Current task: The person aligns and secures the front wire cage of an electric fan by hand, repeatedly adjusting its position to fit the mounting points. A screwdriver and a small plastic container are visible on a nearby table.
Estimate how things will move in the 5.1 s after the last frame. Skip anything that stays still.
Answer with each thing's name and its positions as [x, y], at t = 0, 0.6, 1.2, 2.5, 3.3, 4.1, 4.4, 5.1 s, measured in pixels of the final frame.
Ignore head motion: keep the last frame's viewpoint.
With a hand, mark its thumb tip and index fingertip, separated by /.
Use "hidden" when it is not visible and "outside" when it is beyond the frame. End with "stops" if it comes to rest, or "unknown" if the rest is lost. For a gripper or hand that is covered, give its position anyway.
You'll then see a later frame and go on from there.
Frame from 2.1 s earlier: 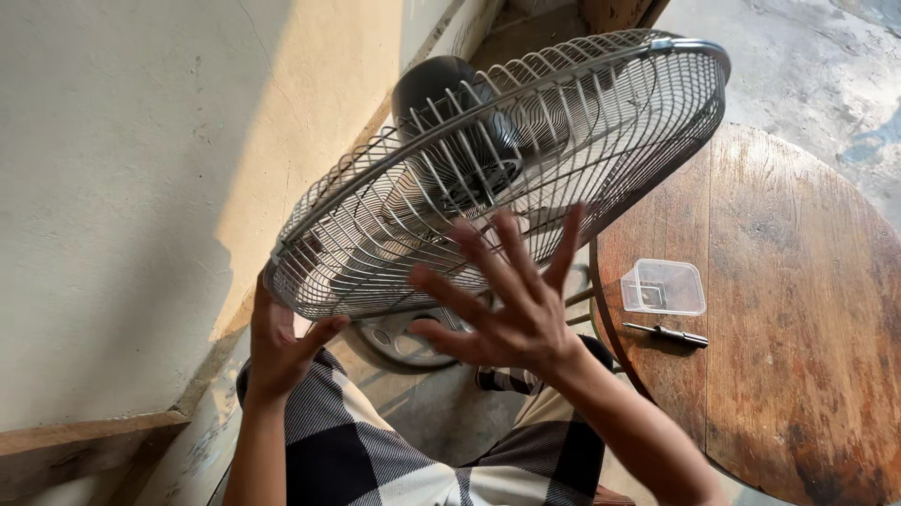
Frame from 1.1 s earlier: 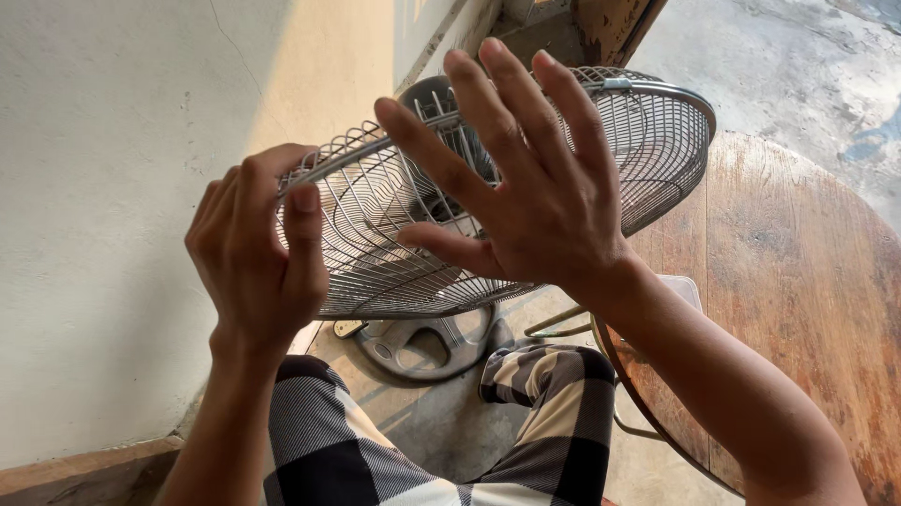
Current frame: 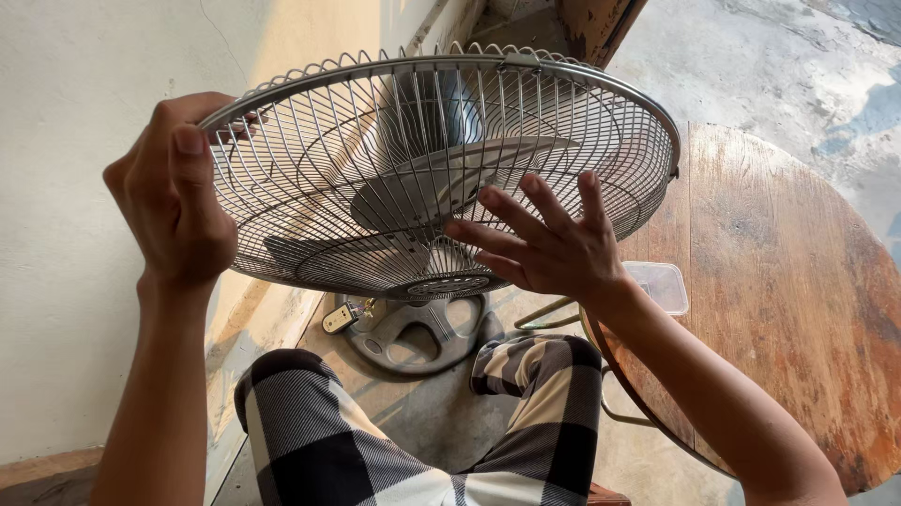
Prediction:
electric pedestal fan with wire cage: [436, 183] [440, 197] [435, 203] [447, 203] [434, 193] [407, 187] [410, 190] [399, 197]
left hand: [178, 127]/[231, 122] [250, 118]/[274, 84] [331, 128]/[333, 102] [291, 204]/[251, 115] [287, 229]/[228, 172] [323, 278]/[287, 248] [339, 299]/[311, 275] [353, 325]/[320, 303]
right hand: [478, 268]/[458, 231] [589, 147]/[598, 68] [564, 141]/[556, 107] [593, 223]/[639, 152] [557, 254]/[618, 213] [482, 289]/[528, 256] [475, 308]/[512, 278] [459, 338]/[480, 300]

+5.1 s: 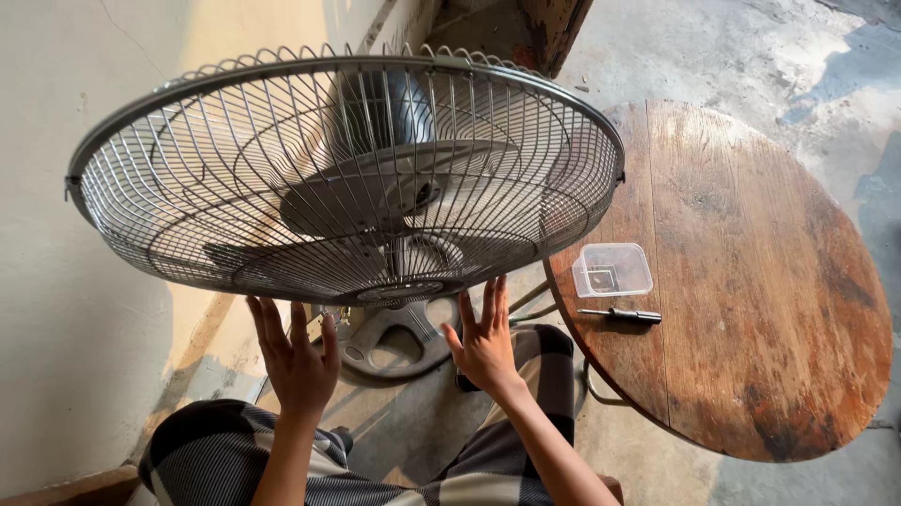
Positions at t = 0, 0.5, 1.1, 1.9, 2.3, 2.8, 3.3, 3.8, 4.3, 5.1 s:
electric pedestal fan with wire cage: [369, 186] [368, 171] [370, 170] [385, 184] [382, 186] [372, 186] [351, 179] [344, 182] [332, 193] [329, 183]
left hand: [332, 318]/[294, 298] [367, 324]/[325, 290] [350, 312]/[326, 297] [241, 138]/[227, 49] [218, 140]/[215, 37] [216, 153]/[178, 32] [270, 219]/[200, 153] [323, 291]/[260, 242] [359, 320]/[320, 293] [376, 363]/[303, 314]
right hand: [444, 325]/[461, 285] [440, 327]/[447, 287] [567, 249]/[590, 219] [590, 205]/[562, 152] [584, 230]/[552, 171] [610, 265]/[548, 206] [580, 254]/[525, 254] [525, 288]/[514, 272] [502, 286]/[474, 270] [584, 236]/[511, 221]

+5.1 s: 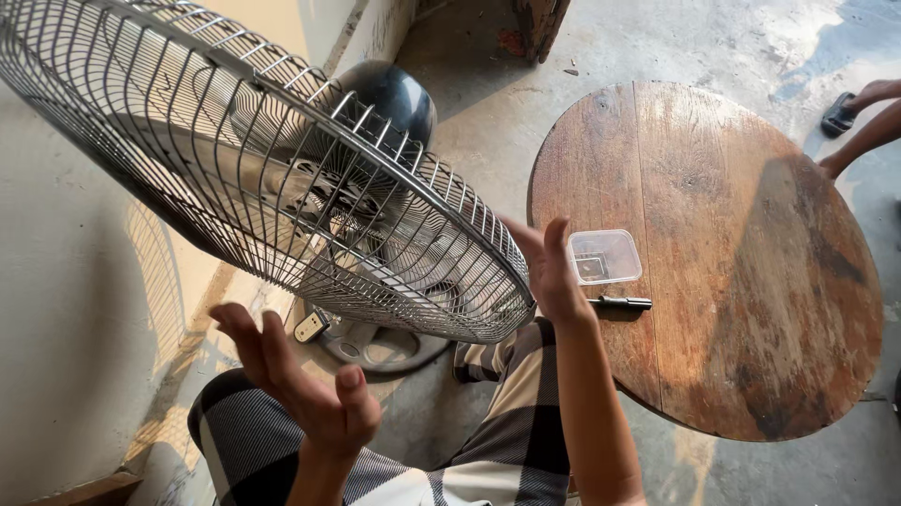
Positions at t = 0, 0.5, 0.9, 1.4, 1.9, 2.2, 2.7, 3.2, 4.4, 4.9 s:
left hand: [347, 366]/[267, 318] [374, 314]/[308, 262] [369, 336]/[315, 299] [380, 349]/[329, 325] [413, 351]/[364, 325] [417, 365]/[382, 337] [363, 332]/[300, 283] [389, 325]/[338, 280] [396, 346]/[304, 284] [444, 327]/[439, 282]
right hand: [564, 230]/[493, 216] [511, 222]/[443, 186] [509, 254]/[477, 255] [470, 322]/[467, 294] [466, 314]/[445, 305] [467, 316]/[447, 310] [542, 230]/[458, 179] [512, 239]/[441, 194] [487, 332]/[466, 278] [454, 359]/[471, 302]

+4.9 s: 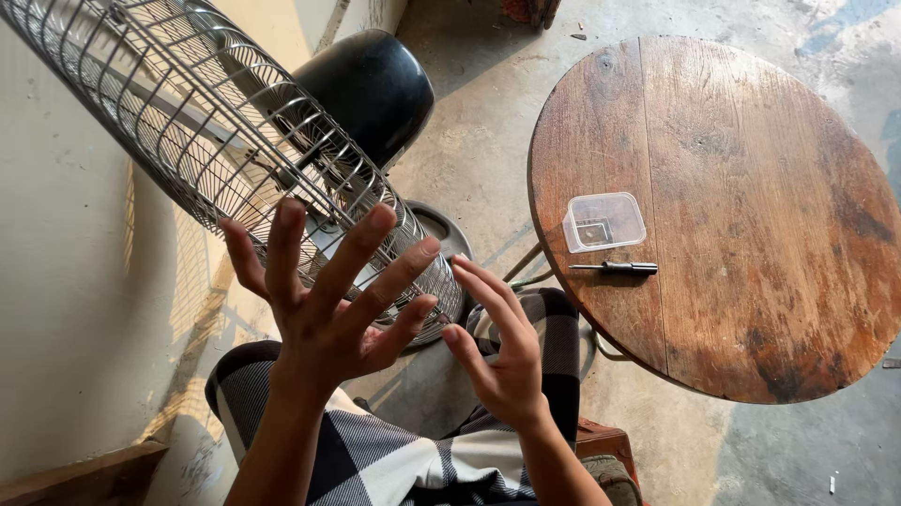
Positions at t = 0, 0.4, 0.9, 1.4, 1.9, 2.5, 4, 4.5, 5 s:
electric pedestal fan with wire cage: [275, 162] [274, 164] [274, 164] [280, 163] [277, 162] [276, 158] [281, 163] [282, 162] [299, 157]
left hand: [431, 296]/[424, 250] [436, 299]/[429, 254] [420, 305]/[419, 285] [401, 319]/[422, 274] [394, 298]/[423, 273] [400, 295]/[424, 264] [414, 324]/[419, 304] [424, 323]/[420, 297] [474, 308]/[464, 269]
right hand: [445, 329]/[460, 271] [434, 325]/[446, 302] [438, 326]/[452, 307] [449, 320]/[462, 303] [445, 322]/[462, 300] [448, 315]/[456, 300] [479, 298]/[488, 278] [491, 293]/[501, 264] [515, 283]/[537, 244]

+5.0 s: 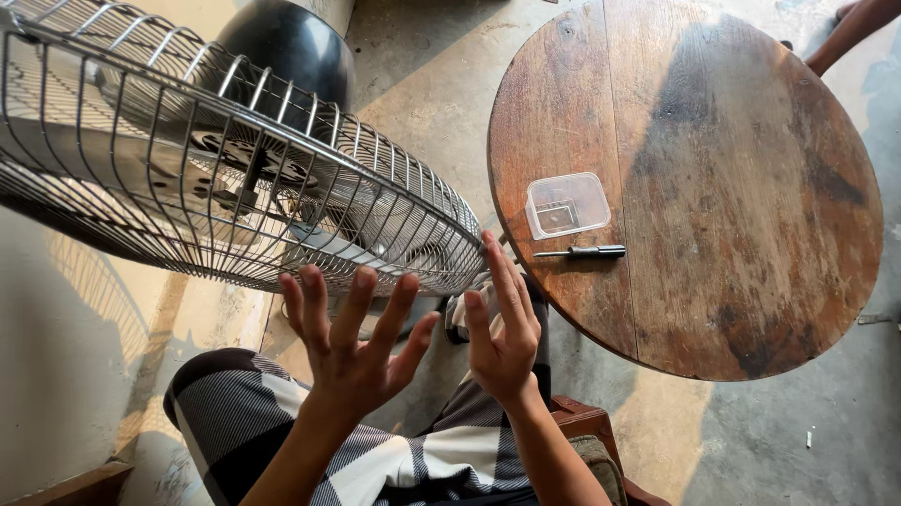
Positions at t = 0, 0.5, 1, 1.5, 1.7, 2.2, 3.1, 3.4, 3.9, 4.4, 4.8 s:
electric pedestal fan with wire cage: [232, 162] [270, 167] [270, 167] [270, 167] [270, 167] [270, 167] [270, 167] [270, 167] [304, 167] stops
left hand: [429, 318]/[410, 279] [484, 270]/[478, 223] [528, 274]/[532, 238] [561, 293]/[555, 238] [565, 294]/[555, 236] [522, 318]/[517, 268] [354, 343]/[340, 307] [152, 235]/[64, 151] outside outside [8, 181]/outside
right hand: [471, 289]/[489, 246] [513, 290]/[518, 258] [581, 263]/[586, 240] [579, 267]/[600, 238] [577, 272]/[597, 241] [556, 285]/[574, 253] [458, 263]/[477, 213] [431, 187]/[461, 110] [257, 1]/outside [295, 52]/outside [326, 71]/outside

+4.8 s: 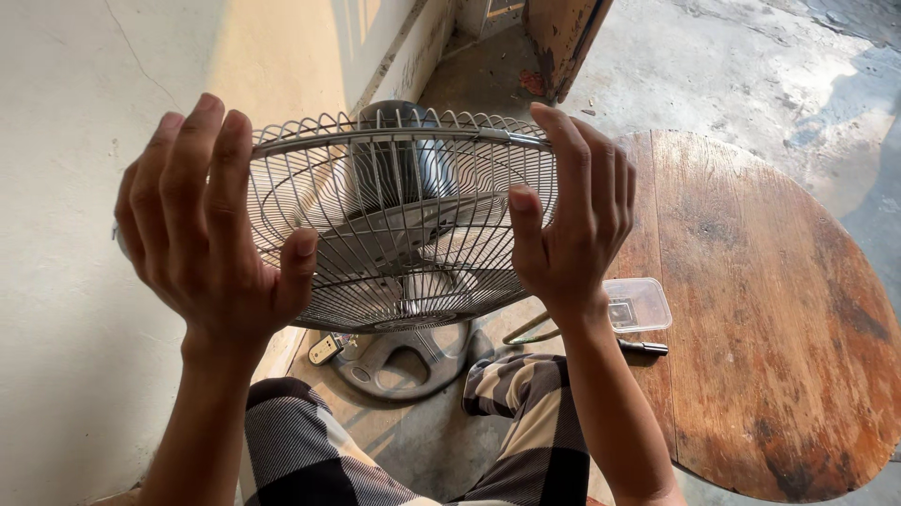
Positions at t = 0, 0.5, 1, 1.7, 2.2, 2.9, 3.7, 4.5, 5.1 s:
electric pedestal fan with wire cage: [397, 225] [404, 219] [402, 218] [398, 220] [393, 213] [402, 226] [415, 229] [415, 233] [407, 225]
left hand: [292, 230]/[239, 122] [297, 245]/[244, 163] [295, 259]/[241, 204] [293, 274]/[242, 230] [286, 276]/[237, 237] [317, 126]/[277, 184] [277, 172]/[271, 165] [256, 240]/[216, 158] [245, 262]/[170, 184]
right hand: [529, 186]/[541, 111] [548, 203]/[576, 116] [537, 222]/[574, 143] [521, 256]/[570, 201] [514, 263]/[558, 214] [501, 128]/[484, 119] [535, 163]/[530, 139] [559, 215]/[573, 137] [563, 219]/[590, 142]

